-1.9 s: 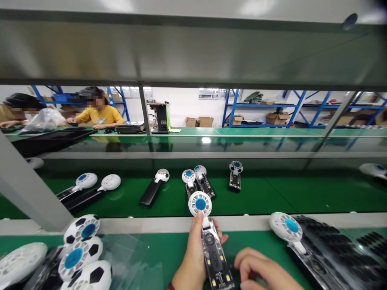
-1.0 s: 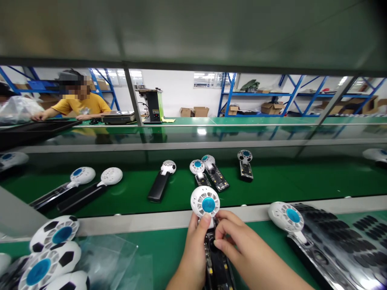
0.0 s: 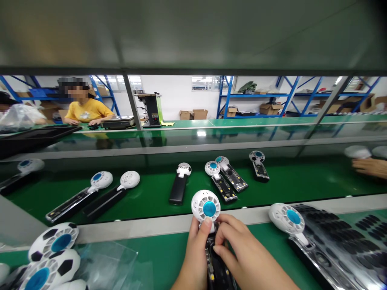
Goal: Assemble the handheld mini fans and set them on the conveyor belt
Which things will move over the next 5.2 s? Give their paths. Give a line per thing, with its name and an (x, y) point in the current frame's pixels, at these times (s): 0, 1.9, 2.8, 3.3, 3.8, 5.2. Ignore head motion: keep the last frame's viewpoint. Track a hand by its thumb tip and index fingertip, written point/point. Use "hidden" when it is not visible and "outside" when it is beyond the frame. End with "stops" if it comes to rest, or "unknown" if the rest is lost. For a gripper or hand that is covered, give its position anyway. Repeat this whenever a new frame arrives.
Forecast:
mini fan with white head and black handle: (212, 240) (277, 173) stops
mini fan with white head and black handle: hidden (298, 227) (238, 253) (239, 241) (239, 234) (156, 177)
mini fan with white head and black handle: (113, 195) (113, 195) (113, 195) (113, 195) (113, 195) (216, 181)
left hand: (209, 215)/(206, 203) (255, 205)/(256, 203) (218, 205)/(228, 212) (222, 208)/(220, 202) (222, 206)/(220, 203) (160, 162)/(157, 160)
right hand: (222, 247)/(221, 249) (266, 234)/(267, 198) outside (245, 241)/(245, 249) (243, 240)/(243, 250) (204, 195)/(208, 184)

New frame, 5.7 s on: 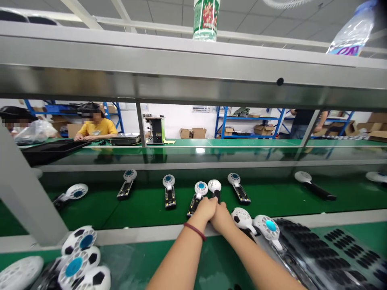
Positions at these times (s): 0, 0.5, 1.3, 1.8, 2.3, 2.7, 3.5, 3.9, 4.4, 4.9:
mini fan with white head and black handle: (214, 206) (218, 225) (220, 233) (219, 232) (218, 231) (217, 231) (218, 232) (218, 232) stops
left hand: (218, 194)/(217, 192) (226, 215)/(217, 212) (210, 221)/(225, 225) (210, 219)/(223, 219) (210, 219)/(224, 220) (210, 218)/(223, 221) (211, 218)/(227, 221) stops

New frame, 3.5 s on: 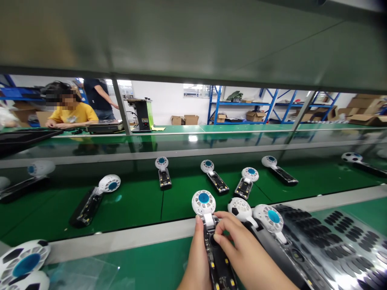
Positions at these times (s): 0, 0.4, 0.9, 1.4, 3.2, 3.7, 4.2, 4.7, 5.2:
mini fan with white head and black handle: (214, 176) (214, 176) (214, 176) (214, 176) (209, 165) (237, 170) (223, 256) (224, 253) (225, 249)
mini fan with white head and black handle: (212, 239) (213, 239) (212, 240) (214, 241) (210, 213) (211, 175) (241, 180) stops
left hand: (203, 215)/(223, 216) (203, 215)/(222, 216) (203, 215)/(222, 218) (204, 216)/(222, 218) (217, 216)/(207, 203) (215, 166)/(215, 165) (202, 208)/(222, 227) unknown
right hand: (221, 233)/(219, 240) (220, 233)/(220, 241) (220, 232)/(220, 242) (222, 234)/(220, 242) (211, 173)/(212, 171) (233, 190)/(238, 170) outside outside (231, 240)/(231, 248)

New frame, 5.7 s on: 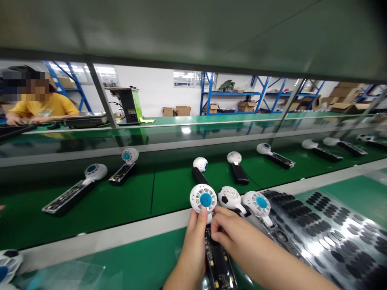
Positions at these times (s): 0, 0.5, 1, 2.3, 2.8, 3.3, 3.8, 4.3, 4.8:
mini fan with white head and black handle: (212, 236) (212, 236) (214, 233) (194, 167) stops
mini fan with white head and black handle: (200, 172) (200, 172) (200, 172) (206, 215) (208, 232) (210, 231) (209, 233) (209, 232) (208, 229)
left hand: (202, 205)/(205, 197) (203, 205)/(206, 198) (212, 208)/(204, 198) (190, 179)/(211, 194) (198, 202)/(202, 202) (201, 203)/(198, 197) (201, 203)/(196, 193) stops
right hand: (217, 231)/(212, 239) (217, 233)/(215, 242) (218, 234)/(212, 212) (244, 276)/(222, 240) outside outside (214, 227)/(214, 236) (214, 225)/(213, 233) (214, 228)/(211, 233)

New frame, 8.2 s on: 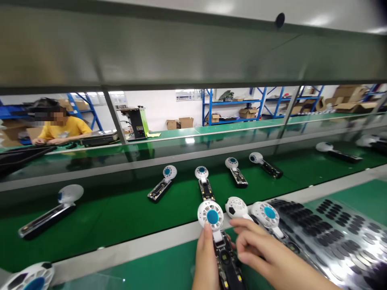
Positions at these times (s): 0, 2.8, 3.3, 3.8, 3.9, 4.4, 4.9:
mini fan with white head and black handle: (219, 244) (132, 205) stops
mini fan with white head and black handle: (162, 184) hidden (205, 176) (213, 170) (206, 172) (211, 228) (208, 230)
right hand: (242, 255)/(244, 264) outside (117, 223)/(118, 218) (232, 175)/(225, 176) (239, 217)/(231, 220) outside (227, 257)/(227, 262)

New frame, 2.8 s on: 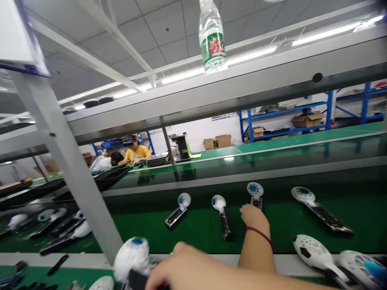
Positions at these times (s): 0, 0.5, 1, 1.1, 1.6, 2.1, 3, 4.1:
mini fan with white head and black handle: hidden (261, 201) (269, 195) (262, 198) (278, 260) (274, 262) (280, 262) (277, 261)
mini fan with soccer-ball patterned head: (138, 270) (127, 261) hidden hidden hidden hidden hidden hidden
right hand: (166, 283)/(162, 285) (196, 228)/(193, 226) (296, 204)/(287, 204) (316, 257)/(305, 258) outside outside (287, 261)/(287, 269) (285, 263)/(286, 267)

